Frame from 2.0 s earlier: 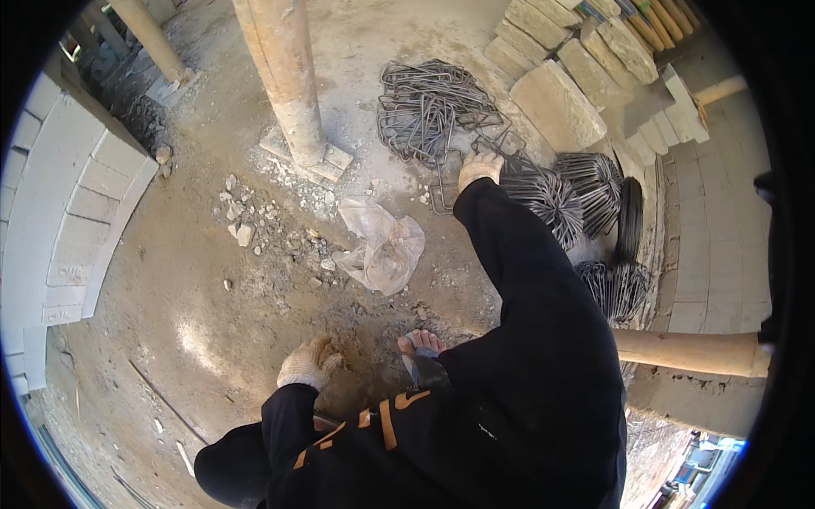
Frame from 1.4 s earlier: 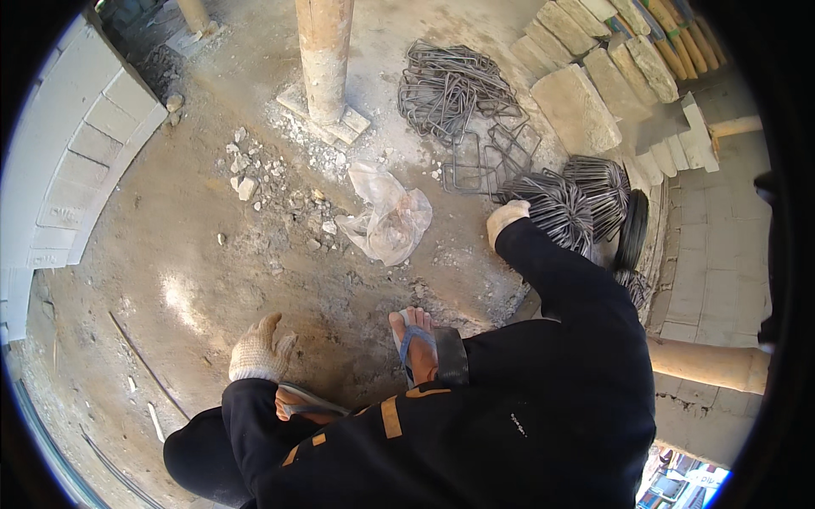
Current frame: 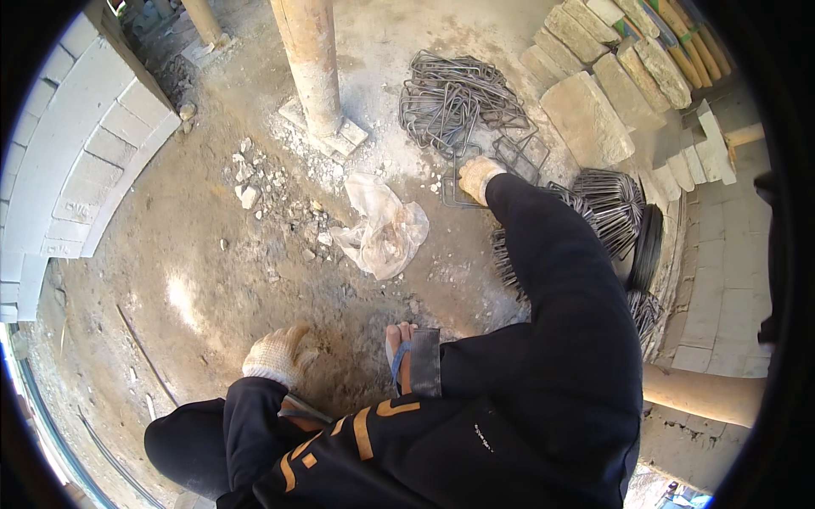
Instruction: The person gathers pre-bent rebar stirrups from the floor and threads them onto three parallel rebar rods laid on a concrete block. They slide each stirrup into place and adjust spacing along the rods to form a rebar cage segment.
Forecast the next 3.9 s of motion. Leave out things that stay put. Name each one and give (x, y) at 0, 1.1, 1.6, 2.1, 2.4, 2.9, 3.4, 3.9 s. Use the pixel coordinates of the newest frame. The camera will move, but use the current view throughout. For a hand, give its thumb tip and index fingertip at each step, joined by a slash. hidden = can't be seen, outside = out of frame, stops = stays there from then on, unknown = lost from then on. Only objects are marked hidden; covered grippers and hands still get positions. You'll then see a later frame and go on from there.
stack of rebar stirrups: hidden (381, 246) (378, 253) (331, 311) (331, 331) (288, 340) (301, 326) (304, 327)
rectangular rebar stirrup: hidden hidden hidden hidden hidden (329, 318) (355, 300) (363, 267)
left hand: (315, 354)/(302, 329) (335, 284)/(371, 292) (361, 322)/(369, 311) (341, 333)/(317, 317) (327, 320)/(334, 323) (269, 313)/(275, 310) (290, 305)/(307, 289) (292, 306)/(308, 287)
right hand: (473, 186)/(467, 184) (365, 383)/(330, 360) (404, 278)/(394, 270) (323, 314)/(337, 311) (362, 279)/(365, 269) (361, 318)/(353, 310) (367, 280)/(361, 285) (357, 274)/(354, 278)

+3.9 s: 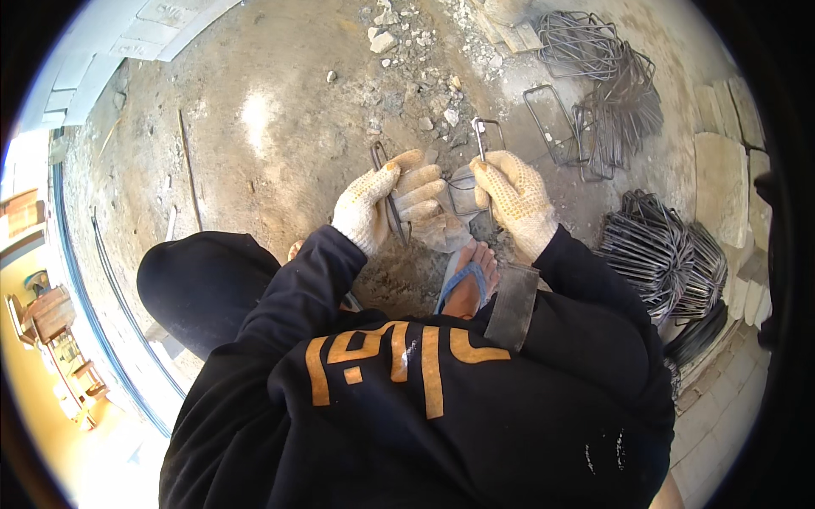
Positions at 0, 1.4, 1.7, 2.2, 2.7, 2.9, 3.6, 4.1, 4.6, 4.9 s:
stack of rebar stirrups: (390, 193) (417, 240) (402, 212) (308, 177) (371, 203) (379, 208) (368, 210) (366, 210) (372, 212) (377, 214)
rectangular rebar stirrup: (489, 165) (424, 238) hidden hidden hidden hidden hidden hidden hidden hidden
rectangular rebar stirrup: (554, 125) (554, 125) (554, 125) (548, 129) (440, 140) (422, 176) hidden hidden hidden hidden
rectangular rebar stirrup: hidden hidden hidden hidden hidden hidden (597, 141) (455, 197) (378, 211) hidden
rectangular rebar stirrup: hidden hidden hidden hidden hidden hidden hidden (460, 199) (499, 141) (485, 152)
left hand: (391, 164)/(415, 155) (434, 215)/(449, 221) (377, 172)/(411, 201) (286, 136)/(312, 131) (369, 170)/(389, 163) (369, 171)/(389, 161) (340, 169)/(352, 172) (346, 171)/(363, 178) (335, 162)/(393, 169) (365, 173)/(398, 172)
right hand: (480, 168)/(472, 170) (452, 253)/(440, 239) (509, 166)/(511, 150) (548, 170)/(554, 165) (491, 194)/(478, 181) (481, 202)/(463, 208) (590, 145)/(602, 141) (485, 203)/(481, 193) (539, 174)/(535, 167) (518, 177)/(529, 164)

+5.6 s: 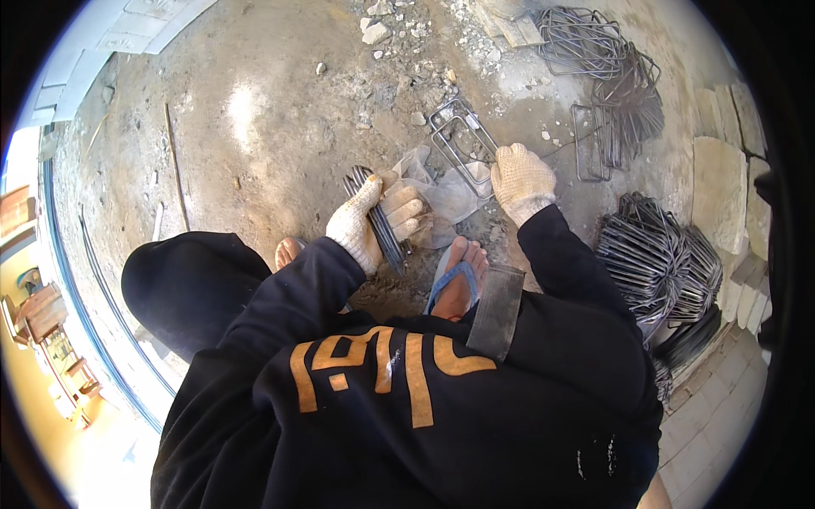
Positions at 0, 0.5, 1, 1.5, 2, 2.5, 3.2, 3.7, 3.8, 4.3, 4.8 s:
stack of rebar stirrups: (377, 219) (387, 222) (398, 217) (390, 202) (372, 228) (365, 222) (381, 225) (384, 221) (384, 222) (366, 235) (409, 240)
rectangular rebar stirrup: (465, 143) (441, 179) (436, 190) (452, 187) (401, 202) hidden hidden hidden hidden hidden hidden
rectangular rebar stirrup: (463, 150) (463, 150) (463, 150) (463, 150) (463, 150) (459, 141) (438, 193) (427, 207) (425, 210) (411, 200) (431, 239)
left hand: (372, 177)/(399, 182) (394, 189)/(409, 184) (405, 192)/(423, 181) (406, 184)/(420, 175) (375, 199)/(395, 187) (362, 196)/(371, 181) (387, 197)/(397, 185) (388, 193)/(406, 188) (388, 199)/(406, 192) (364, 207)/(397, 185) (407, 219)/(428, 184)
right hand: (494, 167)/(505, 161) (445, 217)/(447, 187) (448, 233)/(446, 197) (466, 224)/(461, 203) (424, 253)/(417, 221) (491, 154)/(507, 152) (455, 219)/(464, 221) (440, 226)/(442, 201) (436, 224)/(443, 207) (445, 221)/(443, 186) (421, 249)/(404, 227)

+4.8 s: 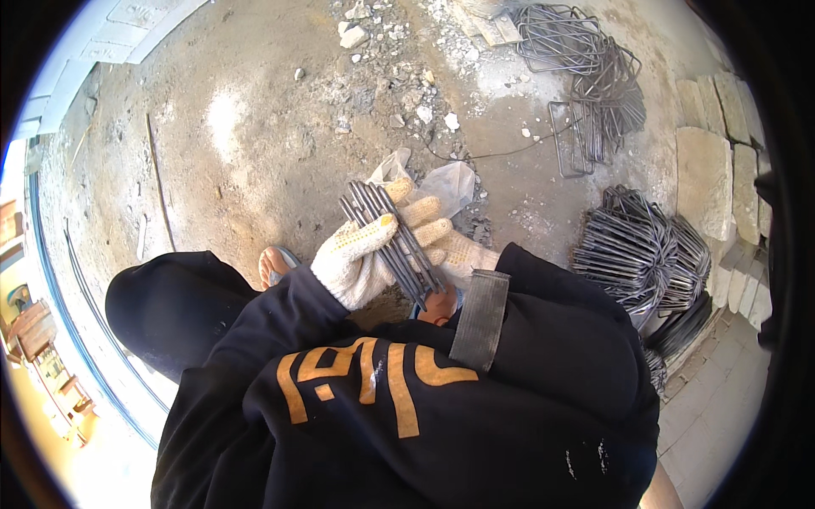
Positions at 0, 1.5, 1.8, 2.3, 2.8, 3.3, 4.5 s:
stack of rebar stirrups: (391, 243) (379, 229) (378, 230) (366, 226) (351, 231) (349, 231) (346, 203)
rectangular rebar stirrup: (570, 137) (568, 135) (570, 132) (567, 134) (558, 141) (560, 146) (535, 132)
left hand: (388, 222)/(408, 186) (376, 208)/(395, 194) (379, 208)/(396, 194) (366, 205)/(375, 188) (341, 196)/(352, 198) (336, 197)/(347, 198) (344, 177)/(370, 160)
right hand: (404, 251)/(386, 230) (568, 151)/(576, 139) (532, 153)/(523, 137) (563, 161)/(593, 133) (521, 176)/(524, 139) (544, 176)/(562, 140) (533, 183)/(527, 151)

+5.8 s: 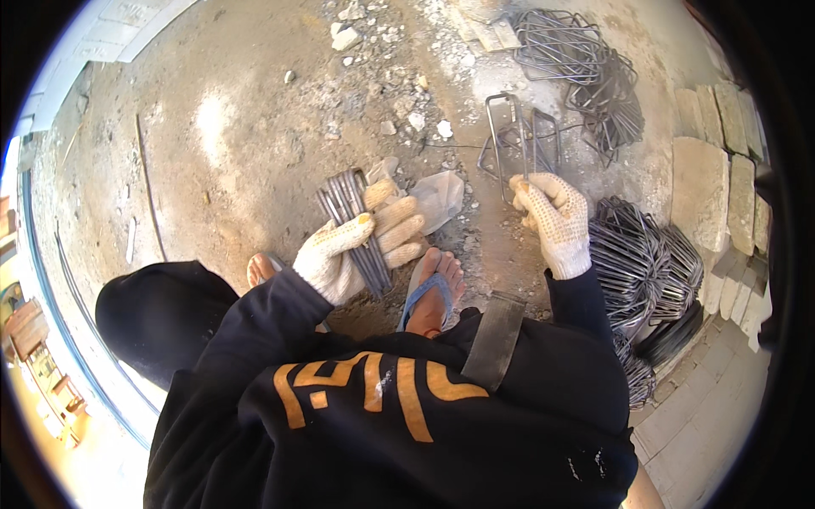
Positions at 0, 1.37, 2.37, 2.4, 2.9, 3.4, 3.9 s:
stack of rebar stirrups: (357, 233) (365, 235) (365, 237) (365, 236) (368, 238) (378, 238) (377, 242)
rectangular rebar stirrup: (509, 146) (389, 225) (391, 225) (392, 226) hidden hidden hidden
rectangular rebar stirrup: (514, 150) (473, 175) (379, 230) (380, 230) hidden hidden hidden
rectangular rebar stirrup: (546, 144) (546, 144) (551, 147) (551, 147) (519, 171) (419, 235) (406, 240)
left hand: (364, 216)/(386, 183) (370, 220)/(392, 188) (366, 226)/(388, 190) (366, 226)/(387, 190) (367, 219)/(397, 198) (374, 229)/(408, 206) (369, 228)/(403, 205)
right hand: (522, 191)/(516, 184) (527, 201)/(515, 189) (556, 165)/(566, 165) (553, 166)/(564, 164) (489, 209)/(500, 204) (507, 183)/(512, 178) (534, 148)/(538, 143)

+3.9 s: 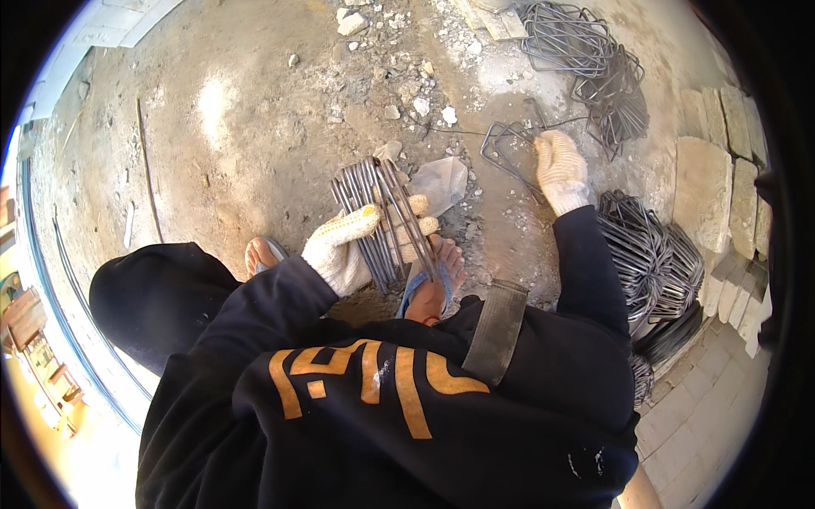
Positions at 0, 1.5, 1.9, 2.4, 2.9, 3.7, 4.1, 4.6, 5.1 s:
stack of rebar stirrups: (378, 224) (387, 233) (380, 233) (384, 231) (345, 192) (377, 227) (370, 233) (354, 231) (335, 214)
rectangular rebar stirrup: (537, 131) (424, 229) hidden hidden hidden hidden hidden hidden hidden
rectangular rebar stirrup: (513, 157) (513, 157) (516, 152) (460, 209) (480, 212) (416, 199) (461, 164) (476, 188) (502, 166)
left hand: (371, 209)/(406, 189) (375, 222)/(427, 205) (361, 220)/(409, 196) (369, 204)/(412, 186) (322, 166)/(336, 154) (389, 232)/(415, 195) (368, 217)/(397, 210) (354, 200)/(384, 196) (323, 178)/(351, 161)
right hand: (539, 138)/(543, 134) (478, 176)/(483, 159) (505, 172)/(511, 164) (448, 205)/(454, 194) (482, 190)/(476, 182) (432, 227)/(429, 185) (451, 195)/(444, 176) (473, 218)/(475, 200) (497, 209)/(499, 180)

